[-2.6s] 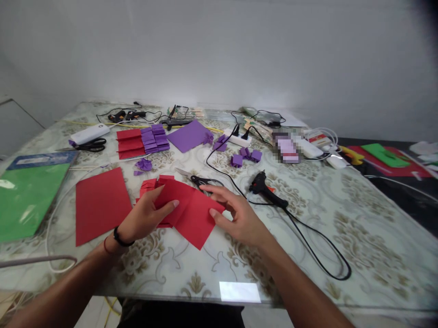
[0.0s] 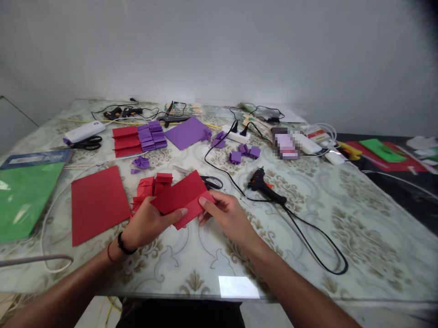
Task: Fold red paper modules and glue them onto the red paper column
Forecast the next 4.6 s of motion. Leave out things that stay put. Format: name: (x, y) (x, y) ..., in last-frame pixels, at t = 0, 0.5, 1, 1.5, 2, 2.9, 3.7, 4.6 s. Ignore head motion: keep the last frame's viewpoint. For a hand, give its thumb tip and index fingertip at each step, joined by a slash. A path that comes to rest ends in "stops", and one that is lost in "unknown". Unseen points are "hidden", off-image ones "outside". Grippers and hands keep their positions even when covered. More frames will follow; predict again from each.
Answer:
small creased red paper square: (185, 199) (186, 197) (187, 197) (181, 201) (187, 208) (183, 203) (180, 196) (184, 250)
right hand: (199, 197)/(197, 208) (200, 195)/(200, 206) (200, 195)/(200, 206) (197, 197)/(196, 209) (199, 195)/(196, 208) (201, 194)/(196, 207) (198, 195)/(197, 205) (199, 240)/(210, 238)

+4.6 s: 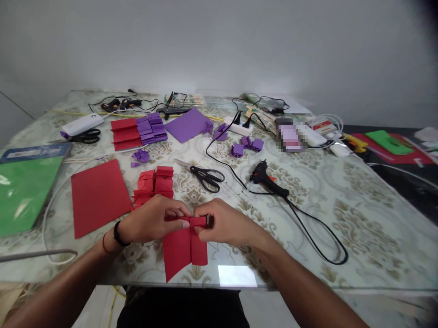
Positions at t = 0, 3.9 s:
small creased red paper square: (185, 242) (187, 228)
left hand: (190, 222)/(193, 223) (190, 210)/(170, 217)
right hand: (201, 233)/(211, 231) (192, 205)/(193, 211)

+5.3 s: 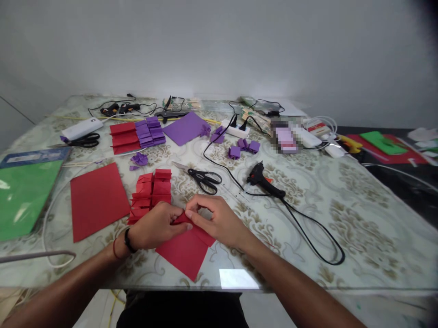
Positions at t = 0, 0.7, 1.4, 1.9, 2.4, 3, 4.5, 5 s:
small creased red paper square: (187, 244) (189, 236) (178, 224) (180, 232) (179, 222) (180, 223) (175, 220) (183, 232)
left hand: (190, 224)/(173, 228) (188, 211)/(175, 224) (175, 196)/(164, 210) (187, 206)/(186, 212) (181, 199)/(181, 204) (181, 199)/(183, 202) (175, 196)/(178, 200) (187, 208)/(189, 216)
right hand: (187, 212)/(188, 218) (191, 211)/(191, 214) (202, 201)/(203, 204) (197, 204)/(197, 207) (197, 200)/(200, 208) (197, 201)/(203, 212) (206, 192)/(207, 193) (195, 210)/(195, 213)

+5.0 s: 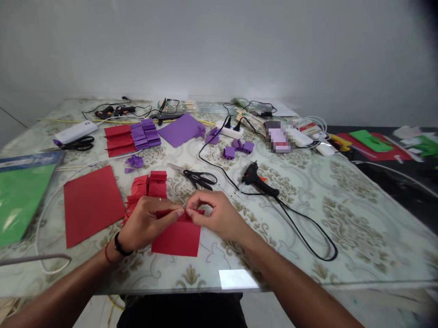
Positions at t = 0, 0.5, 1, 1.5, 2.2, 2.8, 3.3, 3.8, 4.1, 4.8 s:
small creased red paper square: (177, 233) (175, 231) (191, 225) (180, 204) (183, 213) (183, 206) (183, 216) (182, 216) (182, 220) (175, 206)
left hand: (181, 209)/(184, 218) (184, 209)/(186, 211) (174, 201)/(173, 207) (162, 183)/(157, 187) (177, 210)/(184, 209) (183, 209)/(170, 209) (187, 216)/(184, 220) (187, 214)/(181, 224) (187, 214)/(187, 217) (179, 200)/(177, 210)
right hand: (190, 211)/(190, 214) (189, 208)/(188, 211) (199, 202)/(199, 205) (199, 210)/(182, 201) (189, 222)/(191, 224) (187, 202)/(190, 186) (182, 206)/(184, 211) (184, 203)/(185, 212) (182, 204)/(187, 213) (176, 212)/(186, 219)

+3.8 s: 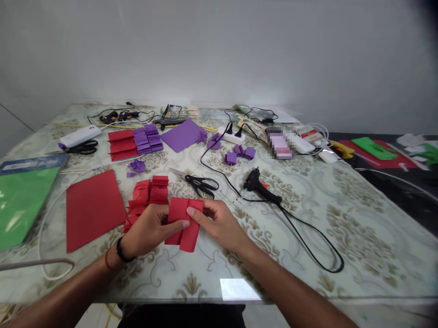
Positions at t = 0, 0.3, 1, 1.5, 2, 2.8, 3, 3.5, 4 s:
small creased red paper square: (184, 222) (184, 226) (177, 211) (180, 220) (180, 225) (180, 230) (180, 230) (181, 229) (177, 222)
left hand: (189, 220)/(183, 230) (189, 220)/(189, 223) (181, 206)/(179, 216) (184, 211)/(188, 212) (185, 212)/(179, 223) (185, 215)/(166, 227) (186, 216)/(167, 228) (184, 213)/(170, 227) (180, 206)/(172, 220)
right hand: (186, 209)/(187, 218) (184, 210)/(189, 219) (178, 218)/(188, 225) (182, 211)/(190, 221) (183, 210)/(195, 221) (187, 208)/(192, 217) (187, 208)/(193, 217) (185, 210)/(198, 221) (181, 213)/(195, 226)

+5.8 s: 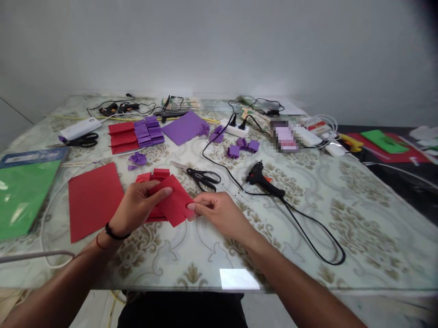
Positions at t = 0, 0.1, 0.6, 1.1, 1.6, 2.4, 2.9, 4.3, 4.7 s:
small creased red paper square: (174, 200) (175, 201) (182, 212) (185, 224) (186, 229) (186, 227) (184, 228) (187, 226) (188, 229)
right hand: (185, 204)/(189, 213) (186, 204)/(188, 212) (186, 203)/(194, 214) (187, 203)/(198, 216) (189, 202)/(199, 216) (190, 201)/(196, 213) (187, 209)/(192, 218) (187, 211)/(189, 214) (188, 213)/(189, 214)

